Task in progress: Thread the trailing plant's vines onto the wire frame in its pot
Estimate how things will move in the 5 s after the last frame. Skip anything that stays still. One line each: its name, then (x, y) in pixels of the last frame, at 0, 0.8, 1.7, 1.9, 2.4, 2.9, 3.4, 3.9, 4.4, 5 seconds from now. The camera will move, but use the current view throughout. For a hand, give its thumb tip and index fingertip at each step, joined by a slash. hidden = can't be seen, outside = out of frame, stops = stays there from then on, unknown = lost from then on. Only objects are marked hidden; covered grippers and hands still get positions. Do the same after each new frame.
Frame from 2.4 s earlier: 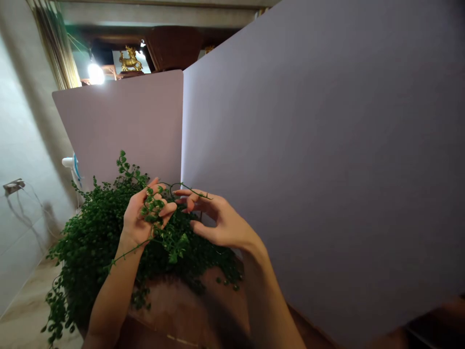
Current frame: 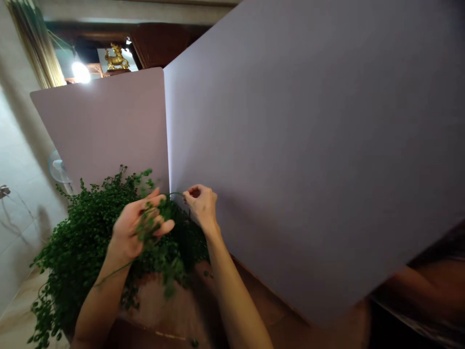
green branching vine sprig: (156, 221) (140, 212) (137, 205) (140, 207) (143, 211) (156, 214) (140, 210) (143, 211) stops
left hand: (155, 197)/(144, 208) (138, 192)/(125, 196) (136, 187)/(124, 201) (137, 186)/(127, 203) (142, 188)/(133, 205) (150, 198)/(141, 210) (137, 194)/(127, 199) (141, 192)/(129, 204) (140, 190)/(130, 205) (142, 189)/(132, 206)
right hand: (185, 194)/(185, 196) (169, 214)/(165, 215) (165, 200)/(164, 190) (168, 194)/(167, 190) (173, 190)/(171, 190) (184, 187)/(184, 187) (155, 219)/(162, 226) (153, 206)/(158, 202) (168, 195)/(167, 194) (166, 199)/(172, 195)

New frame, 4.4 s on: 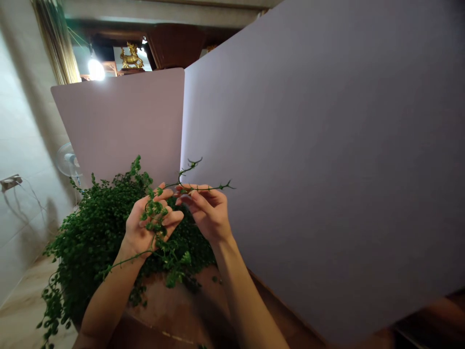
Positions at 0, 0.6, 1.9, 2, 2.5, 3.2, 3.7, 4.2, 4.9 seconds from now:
green branching vine sprig: (163, 207) (164, 209) (168, 192) (171, 191) (176, 193) (166, 187) (165, 189) (180, 194) (184, 202)
left hand: (160, 187)/(151, 202) (162, 186)/(152, 203) (165, 178)/(164, 192) (167, 179)/(167, 192) (174, 187)/(173, 196) (169, 191)/(175, 184) (170, 193)/(175, 185) (183, 197)/(180, 199) (188, 204)/(184, 213)
right hand: (192, 195)/(188, 193) (185, 199)/(192, 195) (210, 189)/(210, 195) (219, 186)/(216, 190) (212, 190)/(209, 198) (200, 207)/(204, 212) (199, 210)/(203, 214) (217, 190)/(215, 190) (213, 185)/(214, 187)

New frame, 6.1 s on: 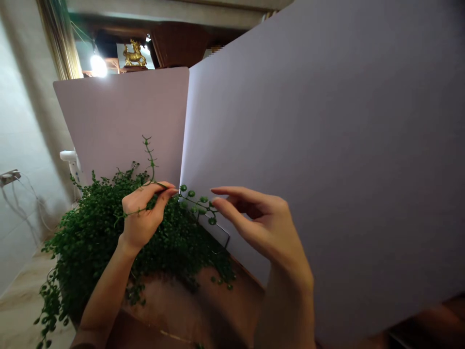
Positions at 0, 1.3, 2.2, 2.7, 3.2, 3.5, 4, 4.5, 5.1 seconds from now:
green branching vine sprig: (173, 192) (187, 197) (155, 184) (178, 190) (172, 187) (174, 187) (203, 202) (217, 210) (200, 208)
left hand: (173, 191)/(173, 191) (191, 206)/(193, 212) (156, 189)/(153, 195) (174, 187)/(177, 185) (170, 183)/(171, 182) (170, 180)/(174, 182) (175, 203)/(172, 200) (183, 195)/(180, 193) (211, 219)/(202, 203)
right hand: (213, 199)/(210, 198) (209, 189)/(209, 190) (237, 181)/(237, 184) (224, 182)/(209, 201) (204, 205)/(206, 206) (211, 193)/(218, 194) (241, 178)/(250, 182) (231, 181)/(239, 182) (238, 182)/(248, 181)

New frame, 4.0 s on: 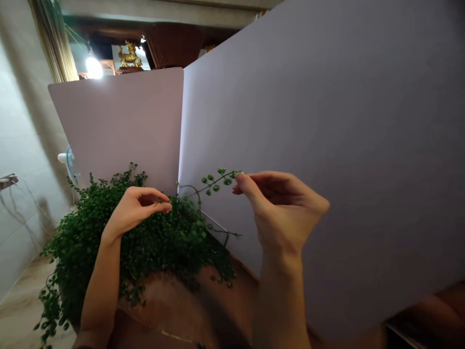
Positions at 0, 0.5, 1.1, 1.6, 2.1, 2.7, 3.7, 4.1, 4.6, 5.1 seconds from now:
green branching vine sprig: (200, 202) (214, 210) (197, 207) (191, 203) (191, 210) (193, 209) (178, 207) (178, 192) (178, 191) (187, 197)
left hand: (173, 204)/(170, 201) (180, 195)/(178, 193) (208, 219)/(199, 203) (194, 208)/(182, 196) (194, 213)/(185, 210) (186, 212)/(184, 217) (168, 208)/(165, 213) (173, 195)/(171, 199) (175, 195)/(173, 199) (183, 203)/(180, 207)
right hand: (237, 177)/(245, 180) (227, 180)/(234, 181) (233, 181)/(243, 180) (233, 192)/(242, 188) (237, 198)/(243, 191) (238, 196)/(240, 196) (235, 191)/(239, 189) (215, 191)/(218, 197) (196, 193)/(195, 191) (207, 188)/(207, 189)

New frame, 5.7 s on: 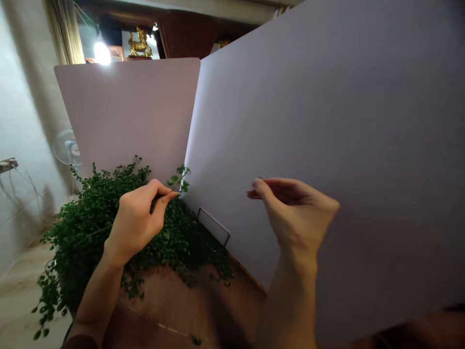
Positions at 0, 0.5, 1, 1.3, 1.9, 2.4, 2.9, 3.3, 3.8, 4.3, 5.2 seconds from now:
green branching vine sprig: (179, 188) (185, 186) (191, 189) (197, 191) (191, 190) (187, 188) (190, 189) (194, 192) (194, 190) (190, 189) (199, 206)
left hand: (173, 196)/(171, 201) (182, 191)/(180, 194) (187, 195)/(185, 199) (192, 200)/(190, 202) (183, 198)/(181, 201) (184, 193)/(182, 196) (187, 196)/(185, 198) (192, 201)/(191, 204) (190, 200)/(189, 202) (189, 198)/(185, 203) (209, 203)/(196, 211)
right hand: (252, 180)/(255, 183) (208, 196)/(209, 193) (207, 193)/(202, 192) (213, 189)/(210, 190) (246, 183)/(247, 183) (195, 199)/(195, 192) (201, 196)/(198, 194) (207, 194)/(205, 197) (203, 188)/(201, 193) (235, 185)/(237, 188) (205, 203)/(204, 194)

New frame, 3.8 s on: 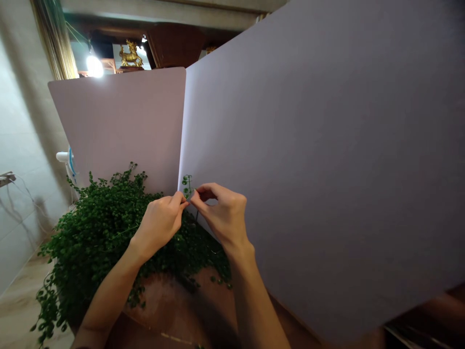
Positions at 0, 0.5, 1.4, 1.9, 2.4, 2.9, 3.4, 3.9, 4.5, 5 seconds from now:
green branching vine sprig: (187, 194) (182, 193) (190, 209) (189, 209) (191, 224) (189, 209) (189, 209) (191, 211) (190, 206) (193, 205)
left hand: (184, 204)/(184, 206) (181, 202)/(178, 207) (199, 206)/(188, 214) (200, 207)/(190, 215) (200, 214)/(186, 223) (193, 207)/(184, 215) (194, 208)/(183, 215) (199, 208)/(192, 214) (196, 209)/(187, 218) (196, 207)/(187, 216)
right hand: (195, 192)/(193, 197) (227, 187)/(229, 189) (195, 207)/(195, 197) (197, 205)/(198, 204) (211, 191)/(212, 192) (197, 214)/(197, 198) (204, 205)/(207, 203) (196, 198)/(195, 196) (214, 195)/(213, 196) (218, 203)/(215, 187)

